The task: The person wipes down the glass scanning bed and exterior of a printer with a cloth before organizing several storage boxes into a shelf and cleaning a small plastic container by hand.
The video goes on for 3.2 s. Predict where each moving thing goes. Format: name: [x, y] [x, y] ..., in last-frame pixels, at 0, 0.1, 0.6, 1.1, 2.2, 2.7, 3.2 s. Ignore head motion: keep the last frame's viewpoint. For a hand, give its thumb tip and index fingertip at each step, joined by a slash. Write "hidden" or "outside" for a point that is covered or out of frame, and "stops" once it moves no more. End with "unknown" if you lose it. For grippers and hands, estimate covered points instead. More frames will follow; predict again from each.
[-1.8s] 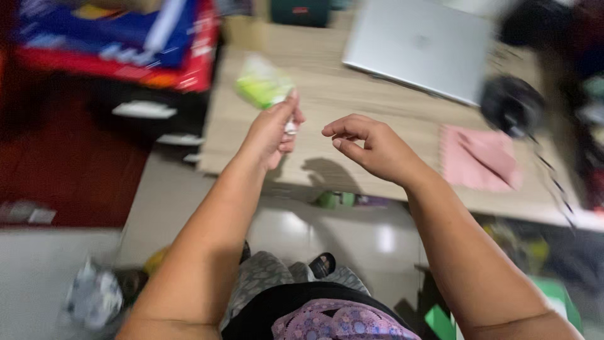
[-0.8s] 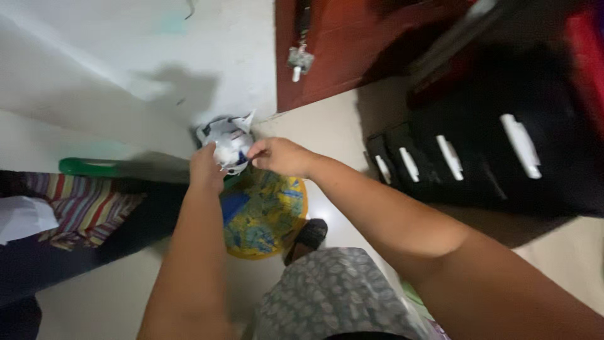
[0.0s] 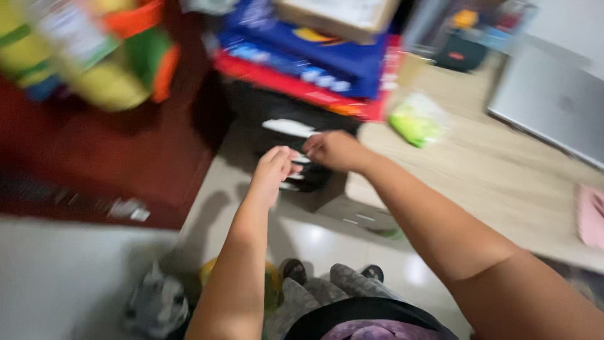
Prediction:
white tissue sheet: hidden hidden [389, 69] [541, 30] outside outside outside
left hand: [285, 149]/[294, 157] [314, 139]/[322, 130] [389, 106]/[367, 50] [383, 57]/[379, 23] outside outside outside
right hand: [313, 155]/[307, 152] [353, 120]/[350, 109] [388, 75]/[388, 71] [576, 45]/[571, 52] outside outside outside

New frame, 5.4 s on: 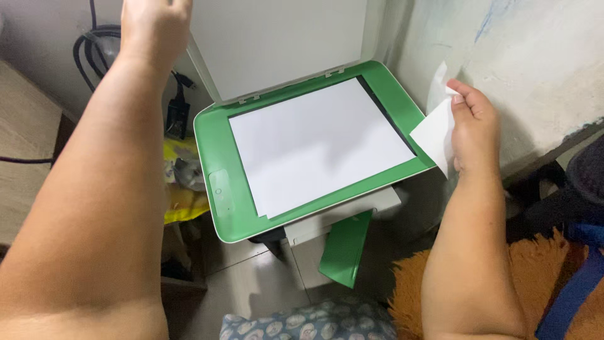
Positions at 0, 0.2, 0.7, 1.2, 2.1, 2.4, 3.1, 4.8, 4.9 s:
white tissue sheet: [437, 125] [437, 125] [422, 138] [423, 142] [403, 153] [406, 162] [392, 166] hidden [303, 184]
stack of white paper sheets: [319, 146] [319, 146] [315, 140] [316, 140] [323, 147] [323, 147] [319, 148] [171, 137] [182, 144]
white scanner lid: [278, 38] [284, 33] [282, 45] [282, 45] [301, 53] [304, 53] [323, 68] stops
left hand: outside/[172, 5] [202, 36]/[175, 9] [286, 211]/[284, 160] [278, 191]/[297, 168] [240, 41]/[217, 14] [239, 66]/[217, 22] [257, 133]/[240, 110] [114, 183]/[121, 177] [128, 187]/[133, 180]
right hand: [457, 96]/[450, 83] [454, 99]/[446, 86] [433, 109]/[431, 105] [430, 110]/[428, 105] [410, 120]/[413, 107] [400, 139]/[414, 130] [380, 159]/[410, 141] [295, 171]/[294, 159] [261, 214]/[271, 203]

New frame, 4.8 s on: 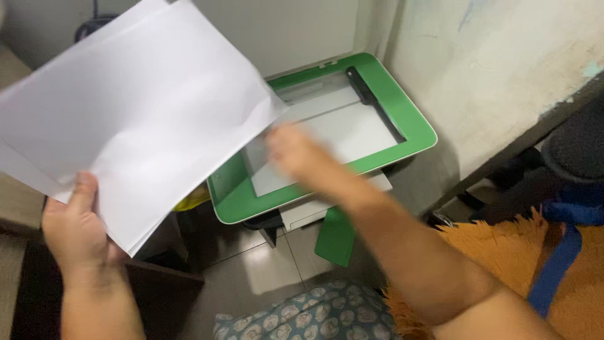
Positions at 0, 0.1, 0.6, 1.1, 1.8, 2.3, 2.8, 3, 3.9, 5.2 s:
white tissue sheet: hidden [282, 170] [391, 112] [394, 97] [399, 78] [297, 159] [365, 96] [349, 76] [218, 97] [215, 104]
stack of white paper sheets: [142, 123] [155, 131] [194, 151] [223, 110] [220, 110] [209, 99] [172, 127] [156, 150] [148, 145] [158, 143]
left hand: [82, 172]/[90, 167] [97, 177]/[103, 170] [154, 204]/[167, 197] [176, 171]/[193, 163] [178, 166]/[190, 159] [177, 162]/[191, 150] [150, 202]/[164, 193] [144, 224]/[152, 218] [166, 207]/[171, 198] [180, 200]/[182, 190]
right hand: [273, 154]/[271, 144] [241, 201]/[251, 191] [332, 136]/[359, 108] [265, 121]/[264, 100] [356, 94]/[384, 71] [242, 209]/[274, 158] [322, 126]/[347, 92] [299, 93]/[331, 69] [240, 115]/[202, 88] [228, 111]/[216, 110]

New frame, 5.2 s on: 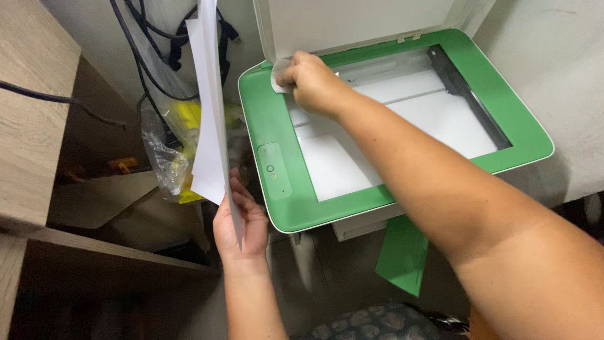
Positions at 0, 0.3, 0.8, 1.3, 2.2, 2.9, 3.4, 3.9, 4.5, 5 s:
white tissue sheet: [281, 76] [286, 76] [270, 75] [284, 165] [417, 50] [499, 118] [321, 142] [386, 53] [477, 110] [365, 166]
stack of white paper sheets: [211, 113] [214, 114] [214, 116] [207, 118] [201, 109] [217, 100] [209, 98] [230, 113] [241, 103] [235, 112]
left hand: [227, 185]/[229, 174] [227, 186]/[231, 173] [228, 187]/[233, 173] [227, 183]/[228, 168] [224, 186]/[228, 170] [231, 175]/[240, 162] [234, 178]/[242, 164] [239, 177]/[247, 166] [238, 183]/[247, 169] [238, 183]/[245, 170]
right hand: [294, 86]/[280, 83] [295, 83]/[280, 75] [281, 78]/[266, 73] [332, 176]/[285, 169] [416, 60]/[414, 53] [498, 133]/[493, 122] [341, 149]/[335, 143] [406, 57]/[407, 56] [467, 122]/[462, 121] [373, 186]/[372, 179]

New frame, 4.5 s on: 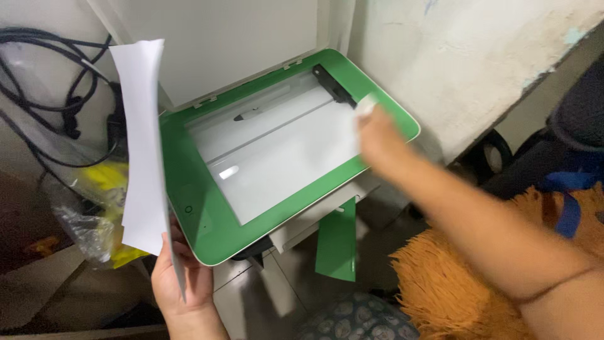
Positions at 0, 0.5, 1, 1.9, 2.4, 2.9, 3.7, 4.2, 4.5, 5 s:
white tissue sheet: [365, 107] [277, 183] [285, 164] [256, 89] [163, 85] [230, 86] [334, 87] [349, 63] [320, 46] [319, 43]
stack of white paper sheets: [144, 156] [138, 166] [139, 155] [139, 164] [134, 158] [134, 166] [210, 159] [279, 172] [262, 157] [280, 152]
white scanner lid: [231, 40] [231, 40] [231, 40] [231, 40] [231, 40] [231, 40] [275, 25] [257, 54] [229, 48] [218, 48]
left hand: [164, 235]/[170, 218] [162, 236]/[167, 220] [161, 234]/[169, 217] [157, 245]/[166, 231] [152, 243]/[160, 234] [149, 248]/[157, 240] [147, 235]/[163, 221] [194, 210]/[189, 181] [206, 179]/[171, 164] [223, 169]/[164, 151]
right hand: [361, 119]/[359, 118] [287, 200]/[289, 193] [294, 184]/[293, 185] [266, 69]/[261, 65] [179, 72]/[164, 65] unknown

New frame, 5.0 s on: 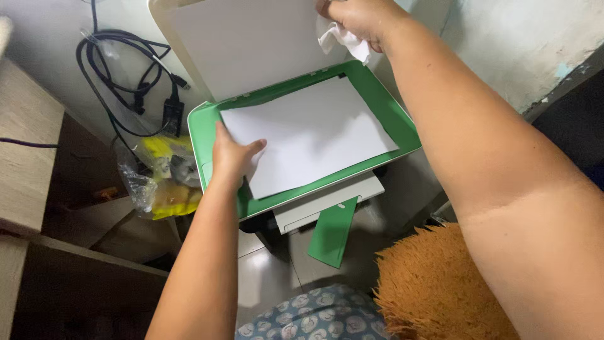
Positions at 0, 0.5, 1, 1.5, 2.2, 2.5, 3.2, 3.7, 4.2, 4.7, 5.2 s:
white tissue sheet: [343, 41] [356, 60] [377, 174] [400, 225] [404, 227] [417, 218] [395, 202] [438, 179] [375, 122] [311, 65] [312, 89]
white scanner lid: [255, 42] [260, 57] [311, 132] [312, 143] stops
green tray extender flap: [332, 232] [332, 232] [332, 232] [332, 232] [332, 215] [331, 217] hidden hidden hidden hidden hidden
white printer paper feed flap: hidden hidden [269, 79] [269, 79] [269, 79] [269, 79] [269, 79] [269, 79] [269, 79] [277, 59] [274, 77]
left hand: [257, 143]/[214, 123] [234, 127]/[194, 99] [293, 200]/[290, 179] [309, 247]/[313, 229] [295, 247]/[297, 240] [303, 245]/[298, 243] [286, 223]/[283, 209] [320, 236]/[319, 232] [315, 225]/[317, 221] [300, 235]/[295, 223] [288, 232]/[291, 224]
right hand: [322, 15]/[326, 22] [356, 13]/[351, 33] [374, 145]/[372, 158] [376, 209]/[377, 208] [378, 211]/[382, 202] [402, 202]/[405, 192] [388, 190]/[383, 179] [445, 163]/[459, 145] [332, 78]/[328, 68] [291, 41]/[286, 36] [302, 67]/[292, 67]

